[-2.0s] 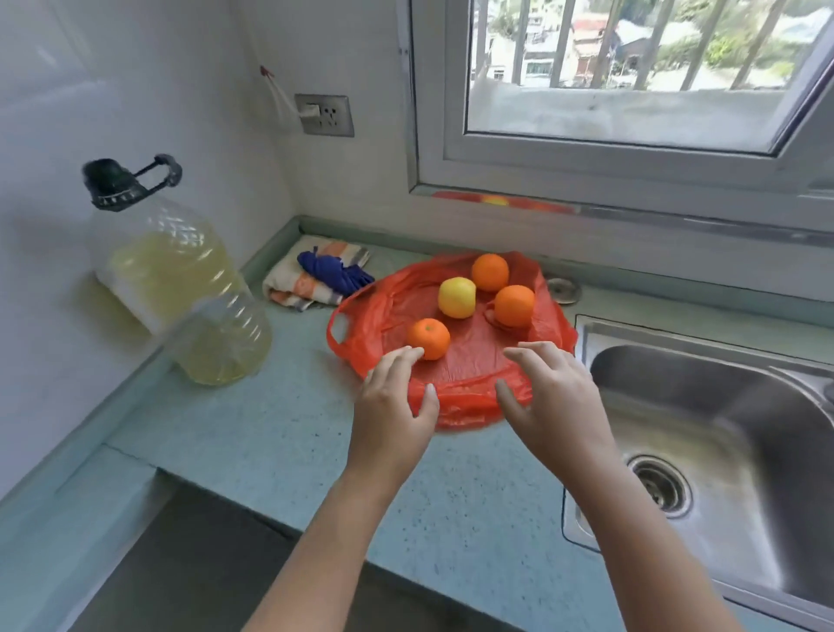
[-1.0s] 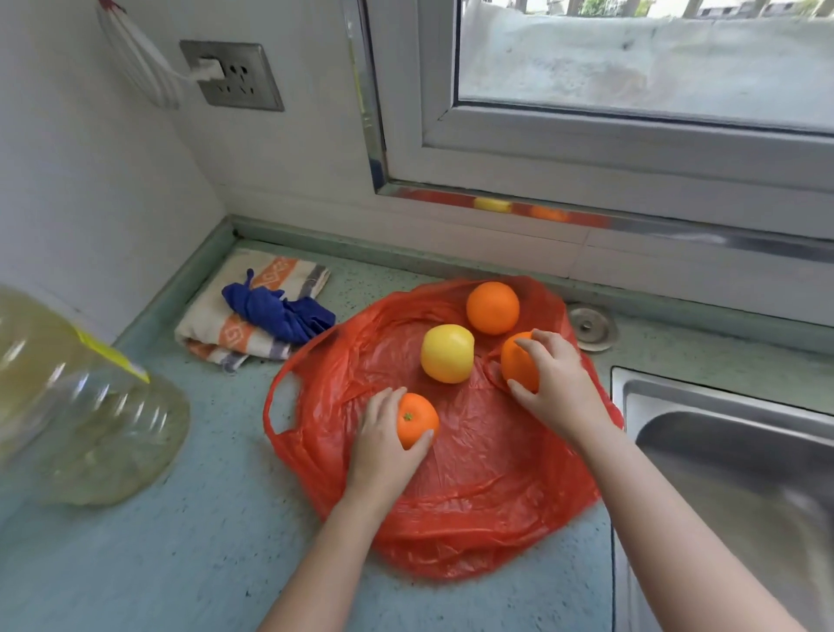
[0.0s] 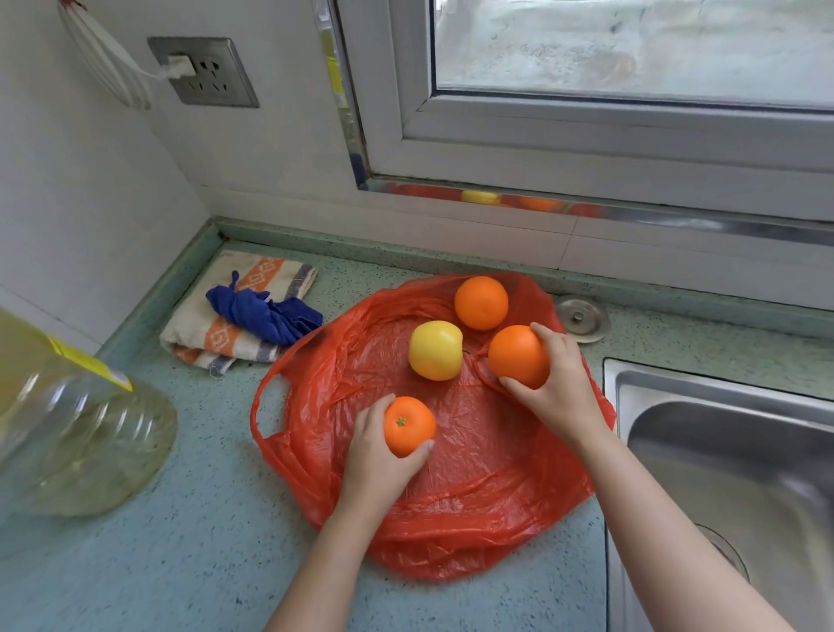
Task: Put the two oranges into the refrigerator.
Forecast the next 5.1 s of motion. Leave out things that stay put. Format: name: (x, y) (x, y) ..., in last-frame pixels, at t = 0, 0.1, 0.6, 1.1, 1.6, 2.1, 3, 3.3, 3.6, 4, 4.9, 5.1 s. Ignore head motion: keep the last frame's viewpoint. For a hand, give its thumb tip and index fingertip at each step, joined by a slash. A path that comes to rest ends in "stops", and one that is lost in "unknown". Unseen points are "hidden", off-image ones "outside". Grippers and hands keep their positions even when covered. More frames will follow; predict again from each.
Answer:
small orange: (408, 426) (408, 426) (472, 465) outside outside hidden hidden hidden hidden hidden hidden hidden
large orange: (519, 356) (520, 361) (602, 451) outside hidden hidden hidden hidden hidden hidden hidden hidden
left hand: (432, 436)/(395, 387) (432, 437)/(395, 386) (510, 501)/(468, 403) outside/(562, 596) outside unknown
right hand: (500, 380)/(528, 323) (500, 383)/(533, 324) (563, 491)/(642, 403) outside unknown

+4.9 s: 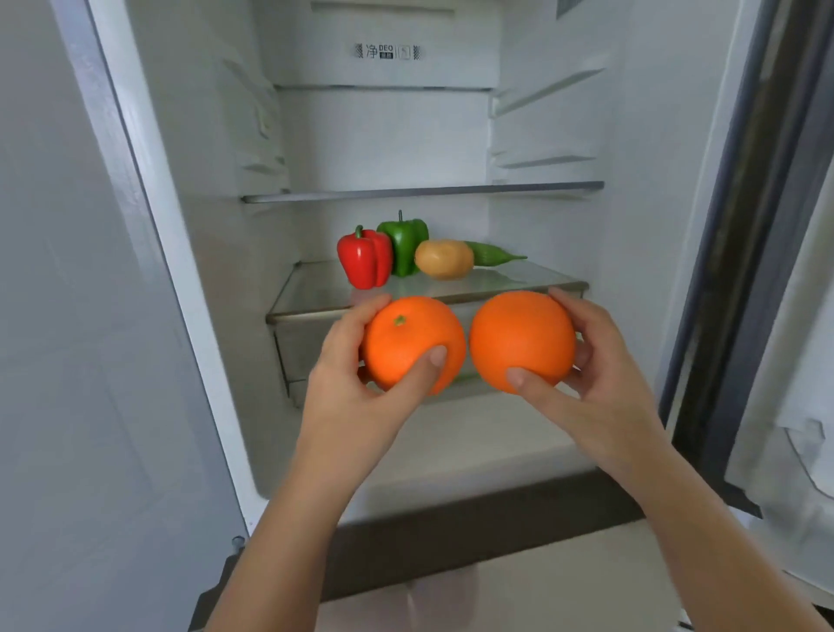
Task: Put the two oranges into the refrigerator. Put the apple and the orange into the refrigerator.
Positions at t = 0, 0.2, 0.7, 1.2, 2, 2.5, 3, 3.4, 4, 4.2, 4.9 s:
small orange: (414, 345) (401, 279) (374, 155) (372, 152) (379, 163) (381, 158) (380, 160) (380, 160) hidden hidden hidden
large orange: (523, 341) (508, 272) (463, 151) (435, 154) (429, 163) (448, 160) (454, 151) (454, 151) hidden hidden hidden
left hand: (441, 358)/(401, 293) (426, 290)/(390, 234) (401, 157)/(361, 111) (385, 152)/(373, 129) (391, 175)/(377, 139) (394, 160)/(382, 124) (365, 145)/(352, 110) (312, 233)/(292, 210) outside unknown
right hand: (510, 384)/(552, 291) (492, 302)/(526, 217) (463, 156)/(467, 98) (438, 152)/(424, 117) (432, 160)/(426, 126) (435, 151)/(429, 111) (387, 141)/(380, 110) (337, 218)/(333, 200) (42, 411)/(42, 360) outside unknown

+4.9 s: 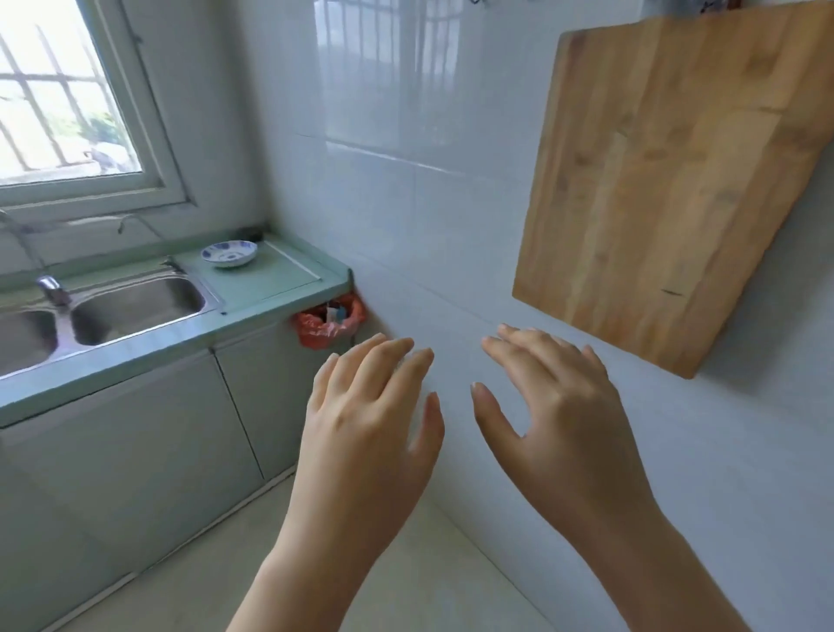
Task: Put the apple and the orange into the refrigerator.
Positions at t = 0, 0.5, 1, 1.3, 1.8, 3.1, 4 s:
left hand: (429, 390)/(423, 353) (224, 290)/(217, 276) outside outside outside outside outside
right hand: (480, 380)/(486, 345) (263, 277)/(262, 261) outside outside outside outside outside

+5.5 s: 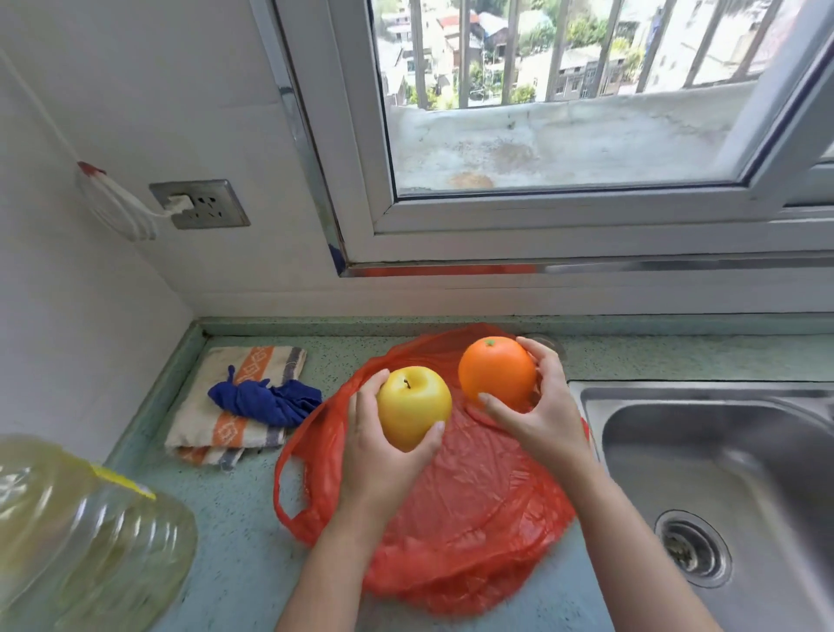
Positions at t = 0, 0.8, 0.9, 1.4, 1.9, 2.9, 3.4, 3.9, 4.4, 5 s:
orange with green stem cap: (498, 374) outside hidden hidden hidden hidden hidden hidden hidden hidden
yellow apple: (414, 407) outside outside hidden hidden hidden hidden hidden hidden hidden
left hand: (446, 427)/(393, 367) outside unknown

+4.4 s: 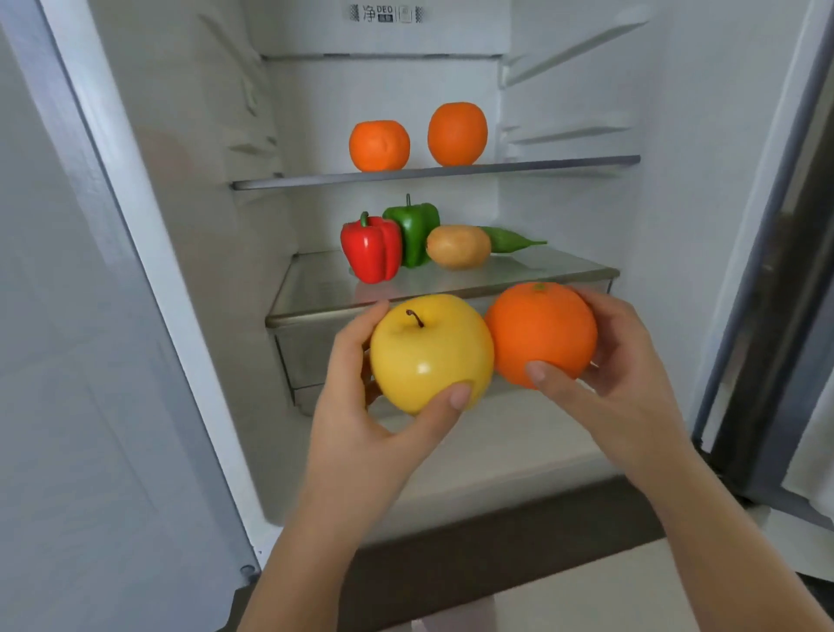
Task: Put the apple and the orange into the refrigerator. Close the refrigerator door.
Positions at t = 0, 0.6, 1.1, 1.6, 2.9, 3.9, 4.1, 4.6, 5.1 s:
orange with green stem cap: (541, 335) (515, 111) (477, 139) (474, 145) (480, 135) (480, 135) (480, 135) (480, 135) hidden
yellow apple: (431, 353) (405, 117) (356, 118) (377, 128) (365, 131) (365, 131) (365, 131) hidden hidden
left hand: (467, 394)/(404, 301) (445, 141)/(384, 56) (383, 112)/(340, 72) (395, 124)/(360, 84) (385, 145)/(326, 66) (595, 416)/(581, 366) (775, 528)/(755, 452) unknown
right hand: (532, 379)/(565, 284) (513, 109)/(544, 55) (490, 130)/(482, 96) (488, 141)/(483, 98) (502, 102)/(519, 50) (662, 413)/(661, 365) outside unknown

